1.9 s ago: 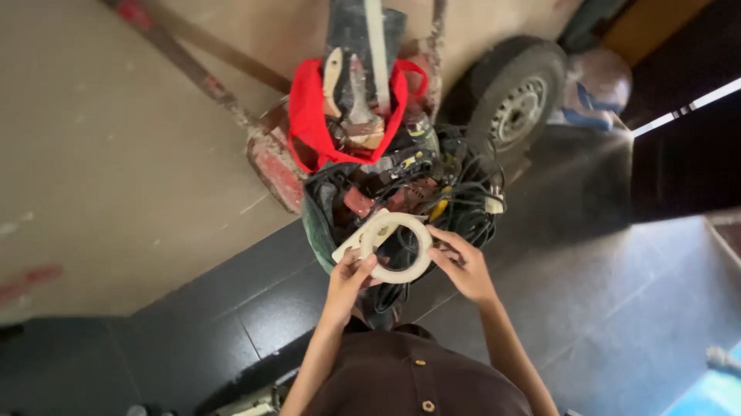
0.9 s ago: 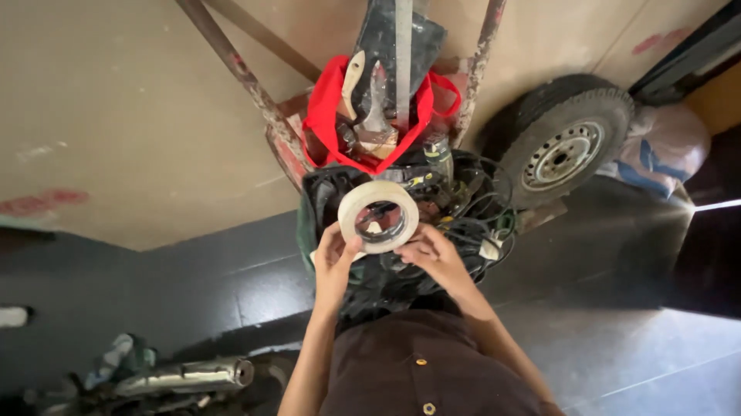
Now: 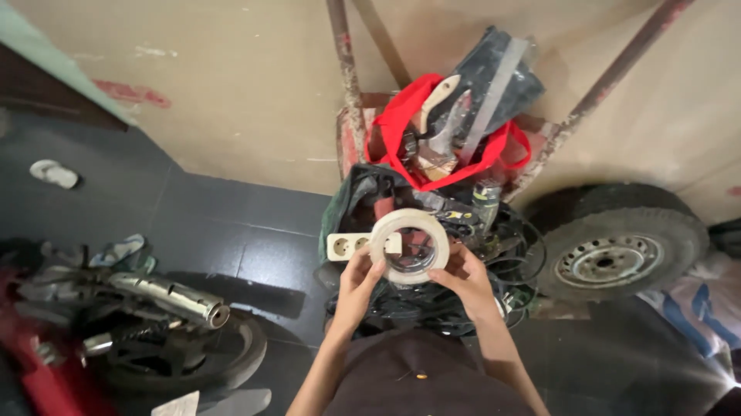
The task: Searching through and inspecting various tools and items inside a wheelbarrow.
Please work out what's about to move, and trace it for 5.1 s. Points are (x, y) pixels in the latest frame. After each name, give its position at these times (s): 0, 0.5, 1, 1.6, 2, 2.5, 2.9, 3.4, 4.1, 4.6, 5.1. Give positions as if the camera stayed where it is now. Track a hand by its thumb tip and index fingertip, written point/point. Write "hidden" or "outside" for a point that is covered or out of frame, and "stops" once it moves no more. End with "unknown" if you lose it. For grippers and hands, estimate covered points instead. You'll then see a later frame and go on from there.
white masking tape roll: (409, 246) (393, 250) (403, 241) (422, 246) (430, 220) (417, 219) (414, 208) (412, 203) (418, 201) (416, 206) (417, 208)
left hand: (381, 265)/(381, 245) (370, 273)/(372, 259) (384, 271)/(388, 256) (397, 266)/(386, 243) (401, 271)/(382, 245) (404, 273)/(385, 239) (405, 273)/(387, 232) (400, 269)/(385, 233) (402, 266)/(388, 229) (393, 260)/(387, 233) (390, 255)/(386, 233)
right hand: (432, 274)/(438, 253) (427, 264)/(425, 249) (434, 262)/(434, 248) (448, 244)/(449, 221) (440, 229)/(446, 207) (427, 230)/(422, 212) (423, 215)/(416, 197) (419, 213)/(424, 195) (418, 209)/(429, 205) (417, 211)/(423, 215) (416, 219)/(427, 208)

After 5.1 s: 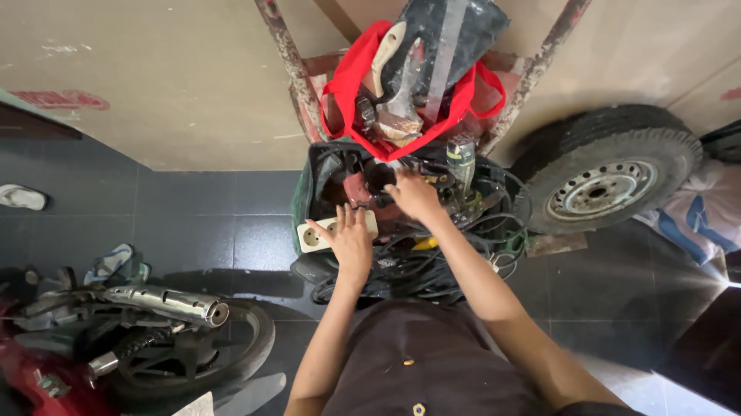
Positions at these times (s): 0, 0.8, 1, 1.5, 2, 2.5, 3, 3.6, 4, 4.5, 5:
black and orange tape measure: (366, 113) (366, 113) (366, 113) (366, 113) (365, 105) (368, 105) (378, 97) (397, 167) (392, 193) (382, 234) (380, 262)
left hand: (365, 229)/(357, 208) (367, 230)/(354, 205) (369, 230)/(355, 205) (371, 230)/(355, 205) (372, 229)/(355, 204) (372, 231)/(355, 204) (376, 226)/(358, 202) (385, 218)/(367, 194) (393, 226)/(361, 185) (398, 276)/(348, 204) (393, 301)/(368, 235)
right hand: (386, 186)/(397, 172) (402, 147)/(404, 134) (404, 135)/(405, 126) (376, 118)/(377, 104) (355, 114)/(369, 102) (360, 111)/(375, 100) (391, 91)/(395, 88) (425, 168)/(417, 164) (408, 220)/(413, 195) (435, 264)/(443, 246) (395, 286)/(399, 247)

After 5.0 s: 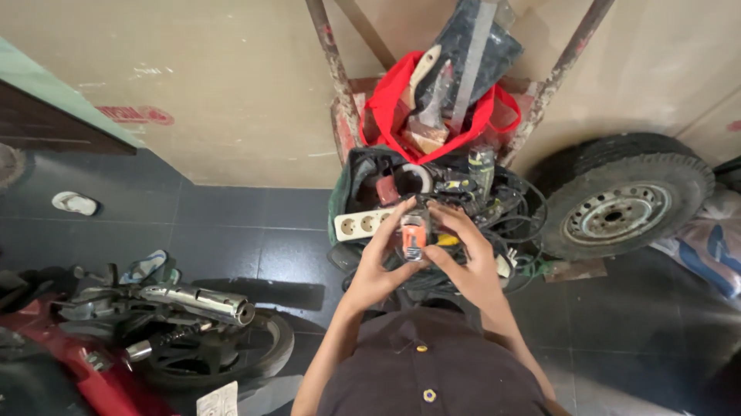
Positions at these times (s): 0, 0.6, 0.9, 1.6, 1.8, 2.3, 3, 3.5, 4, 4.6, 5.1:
black and orange tape measure: (415, 232) (414, 234) (421, 228) (395, 220) (409, 224) (420, 229) (415, 224) (408, 231) (410, 231) (411, 222) (424, 224)
left hand: (424, 267)/(407, 204) (418, 241)/(422, 207) (426, 231)/(428, 201) (394, 234)/(395, 194) (414, 241)/(409, 205) (412, 232)/(408, 212) (403, 222)/(404, 211) (396, 226)/(405, 222) (401, 235)/(398, 217) (408, 236)/(391, 210) (419, 243)/(404, 213)
right hand: (428, 249)/(434, 212) (432, 241)/(435, 221) (432, 236)/(447, 224) (468, 226)/(480, 215) (494, 211)/(508, 202) (483, 216)/(496, 213) (446, 237)/(445, 220) (470, 201)/(469, 196) (565, 172)/(567, 167) (532, 195)/(532, 184) (443, 231)/(446, 196)

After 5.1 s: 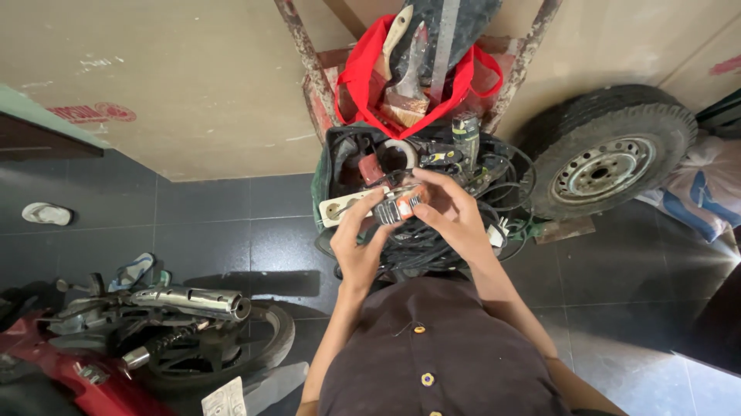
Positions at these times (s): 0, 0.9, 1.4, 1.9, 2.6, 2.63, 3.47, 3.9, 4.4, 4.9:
black and orange tape measure: (399, 203) (409, 203) (398, 193) (413, 196) (408, 186) (408, 186) (398, 179) (405, 185) (411, 187) (419, 176)
left hand: (396, 222)/(377, 194) (396, 224)/(382, 207) (394, 212)/(377, 188) (410, 215)/(395, 192) (398, 211)/(379, 180) (399, 212)/(380, 182) (390, 212)/(391, 206) (394, 217)/(397, 217) (387, 210)/(396, 215) (380, 178)/(390, 185)
right hand: (419, 208)/(419, 171) (415, 214)/(426, 170) (399, 217)/(410, 181) (421, 209)/(422, 189) (428, 192)/(429, 168) (429, 190)/(430, 167) (422, 189)/(424, 166) (420, 184)/(422, 164) (448, 177)/(430, 167) (438, 186)/(435, 167)

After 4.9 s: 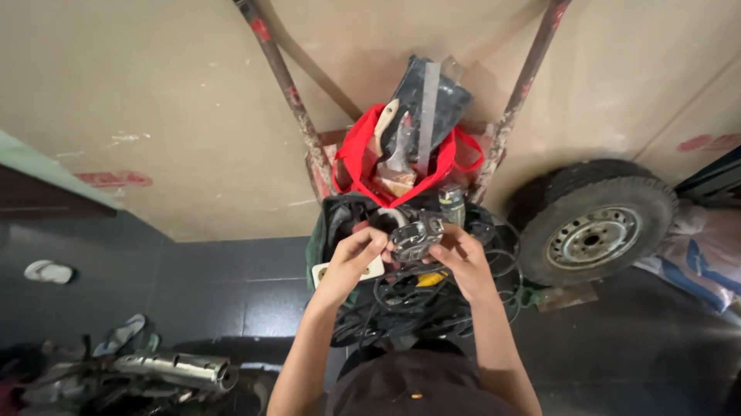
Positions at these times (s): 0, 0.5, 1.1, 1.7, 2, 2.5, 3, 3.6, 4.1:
black and orange tape measure: (416, 238) (433, 239) (408, 239) (400, 243) (392, 241) (396, 242) (393, 246) (393, 252) (398, 250)
left hand: (380, 239)/(389, 246) (382, 250)/(379, 240) (405, 257)/(392, 234) (400, 261)/(385, 240) (391, 262)/(376, 242) (393, 263)/(380, 239) (388, 260)/(375, 239) (389, 268)/(376, 248) (390, 266)/(380, 246)
right hand: (434, 248)/(431, 230) (457, 243)/(451, 238) (429, 245)/(426, 237) (419, 245)/(417, 236) (403, 262)/(406, 240) (396, 265)/(405, 248) (395, 266)/(406, 259) (393, 272)/(401, 254) (395, 268)/(407, 251)

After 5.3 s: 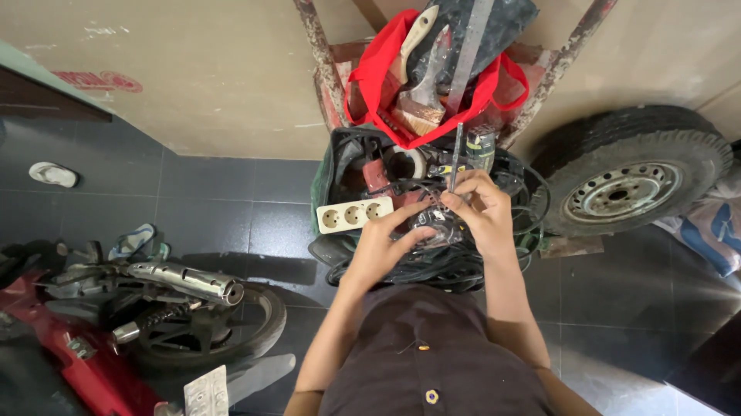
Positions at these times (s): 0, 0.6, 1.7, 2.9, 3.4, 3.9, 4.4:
black and orange tape measure: (435, 225) (421, 205) (404, 205) (400, 202) (396, 210) (394, 218) (396, 212)
left hand: (429, 232)/(421, 201) (404, 209)/(405, 192) (404, 212)/(401, 182) (400, 214)/(390, 177) (423, 229)/(388, 203) (425, 222)/(392, 225) (425, 222)/(393, 217)
right hand: (444, 199)/(453, 198) (461, 199)/(452, 184) (417, 231)/(428, 202) (415, 230)/(424, 202) (433, 222)/(434, 207) (433, 216)/(435, 208) (435, 217)/(439, 208)

